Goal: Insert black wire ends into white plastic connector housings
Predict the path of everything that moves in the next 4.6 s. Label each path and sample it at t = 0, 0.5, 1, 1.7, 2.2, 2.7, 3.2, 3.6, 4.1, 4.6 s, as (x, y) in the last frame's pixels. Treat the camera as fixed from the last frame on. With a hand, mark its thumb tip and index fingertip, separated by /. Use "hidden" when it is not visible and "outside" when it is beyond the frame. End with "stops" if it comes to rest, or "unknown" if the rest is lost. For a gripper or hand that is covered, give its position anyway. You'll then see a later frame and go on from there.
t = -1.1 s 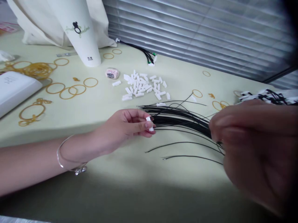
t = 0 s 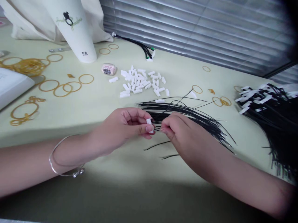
white connector housing with black wires: (150, 125) (149, 124) (147, 121) (149, 124) (150, 127) (158, 163) (155, 155) (153, 154) (152, 149) (151, 144)
thin black wire: (159, 129) (167, 126) (167, 124) hidden hidden hidden hidden hidden hidden hidden
thin black wire: (164, 142) (164, 142) (157, 142) (160, 130) (176, 127) (198, 169) (194, 168) (187, 167) (184, 168) (190, 179)
few thin black wires: hidden hidden hidden hidden hidden hidden hidden hidden (139, 129) (154, 121)
left hand: (155, 127)/(152, 123) (154, 126)/(151, 123) (152, 122)/(150, 117) (154, 126)/(152, 122) (155, 129)/(153, 125) (163, 174)/(164, 160) (147, 166)/(156, 163) (150, 162)/(155, 162) (153, 165)/(154, 166) (152, 147)/(160, 147)
right hand: (167, 129)/(166, 136) (165, 132)/(165, 133) (164, 139)/(164, 145) (166, 130)/(166, 137) (166, 136)/(161, 136) (218, 151)/(208, 141) (156, 124)/(153, 123) (152, 125)/(154, 130) (148, 126)/(146, 131) (163, 112)/(158, 111)

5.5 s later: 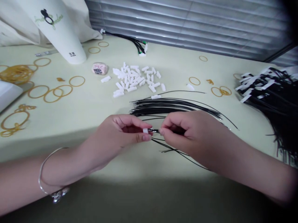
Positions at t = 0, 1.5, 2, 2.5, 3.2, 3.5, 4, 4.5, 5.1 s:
few thin black wires: (157, 131) (154, 136) (153, 132) (153, 133) (153, 133) (151, 136) (155, 129) (153, 131) (169, 128)
left hand: (151, 137)/(150, 131) (153, 142)/(147, 136) (154, 139)/(147, 132) (154, 141)/(147, 134) (154, 140)/(146, 134) (154, 143)/(146, 136) (152, 136)/(147, 130) (153, 138)/(149, 132) (151, 133)/(147, 126)
right hand: (164, 133)/(172, 143) (160, 136)/(166, 146) (160, 133)/(164, 142) (157, 133)/(161, 143) (158, 134)/(161, 142) (154, 135)/(158, 145) (162, 127)/(162, 134) (158, 128)/(161, 137) (163, 129)/(160, 130)

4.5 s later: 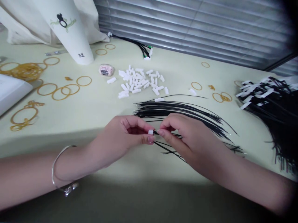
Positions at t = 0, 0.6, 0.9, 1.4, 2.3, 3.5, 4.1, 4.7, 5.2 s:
white connector housing with black wires: (151, 133) (150, 132) (150, 132) (149, 132) (146, 122) (152, 130) (149, 129) (150, 130) (161, 165)
thin black wire: (169, 152) (169, 152) (169, 152) (169, 152) (169, 152) (163, 137) (164, 138) (163, 137) hidden
few thin black wires: (157, 133) (172, 130) (158, 129) (158, 129) (171, 126) hidden hidden hidden hidden
left hand: (157, 138)/(153, 133) (156, 134)/(151, 127) (156, 133)/(151, 128) (155, 134)/(150, 129) (150, 122)/(144, 120) (156, 130)/(153, 126) (153, 129)/(151, 127) (155, 132)/(152, 131) (157, 173)/(158, 176)
right hand: (161, 130)/(164, 138) (166, 130)/(164, 132) (165, 129)/(165, 136) (168, 131)/(169, 137) (190, 163)/(183, 154) (172, 139)/(169, 144) (163, 138)/(162, 146) (165, 139)/(165, 146) (151, 125)/(151, 125)

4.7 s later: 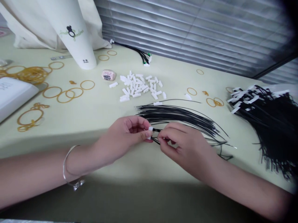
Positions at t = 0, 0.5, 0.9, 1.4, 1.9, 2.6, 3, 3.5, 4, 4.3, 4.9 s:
white connector housing with black wires: (150, 132) (159, 165) (158, 160) (150, 136) (150, 137) (149, 140) (156, 155) (154, 143) (152, 135) stops
thin black wire: hidden (144, 128) (137, 127) (160, 142) (159, 144) (156, 145) (183, 160) hidden hidden hidden hidden
thin black wire: hidden hidden hidden (172, 122) (172, 122) (172, 122) (160, 121) (171, 123) (162, 141) (161, 141) (158, 144)
left hand: (155, 134)/(152, 133) (157, 171)/(157, 174) (154, 157)/(159, 160) (154, 135)/(152, 133) (154, 135)/(152, 134) (153, 137)/(152, 137) (151, 154)/(158, 156) (155, 145)/(156, 143) (157, 135)/(155, 133) (157, 136)/(155, 134) (154, 137)/(152, 134)
right hand: (164, 141)/(163, 146) (151, 128)/(151, 127) (146, 122)/(145, 126) (168, 143)/(167, 151) (169, 145)/(169, 152) (162, 147)/(163, 155) (159, 122)/(157, 122) (167, 124)/(166, 126) (173, 145)/(171, 151) (170, 144)/(170, 150) (165, 143)/(166, 151)

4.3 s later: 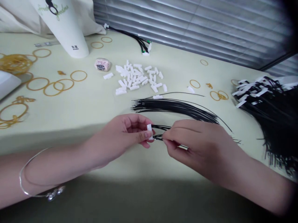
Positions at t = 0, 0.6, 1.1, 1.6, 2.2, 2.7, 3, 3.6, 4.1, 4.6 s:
white connector housing: (158, 97) (158, 97) (158, 97) (158, 97) (158, 97) (158, 97) (158, 97) (158, 97) (158, 97) (157, 114)
bundle of loose black wires: (178, 107) (178, 107) (178, 107) (178, 107) (178, 107) (178, 107) (178, 107) (178, 107) (178, 107) (175, 122)
thin black wire: (161, 138) (157, 141) (156, 139) (159, 140) (154, 140) hidden hidden hidden hidden hidden
right hand: (170, 140)/(171, 147) (165, 140)/(166, 148) (168, 142)/(168, 151) (172, 144)/(172, 153) (163, 143)/(167, 153) (201, 139)/(178, 85) (243, 131)/(217, 133) unknown

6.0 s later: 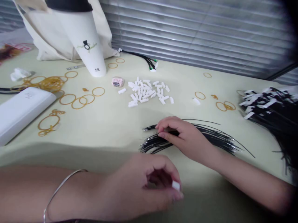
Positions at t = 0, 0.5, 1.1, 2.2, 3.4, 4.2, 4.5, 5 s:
white connector housing: (176, 186) (161, 140) (161, 141) (163, 146) (163, 151) (163, 146) (165, 151) (171, 173)
pair of thin black wires: (156, 128) (186, 132) (186, 136) (185, 141) (188, 136) (189, 136) (191, 138) (199, 162)
left hand: (182, 199)/(179, 193) (168, 141)/(167, 141) (168, 142)/(163, 143) (169, 149)/(163, 147) (170, 154)/(163, 152) (169, 149)/(163, 147) (171, 155)/(165, 153) (173, 174)/(173, 171)
right hand: (160, 133)/(159, 135) (176, 137)/(172, 137) (182, 138)/(184, 141) (178, 144)/(180, 147) (176, 144)/(171, 149) (179, 144)/(176, 152) (181, 146)/(179, 154) (178, 119)/(176, 116)

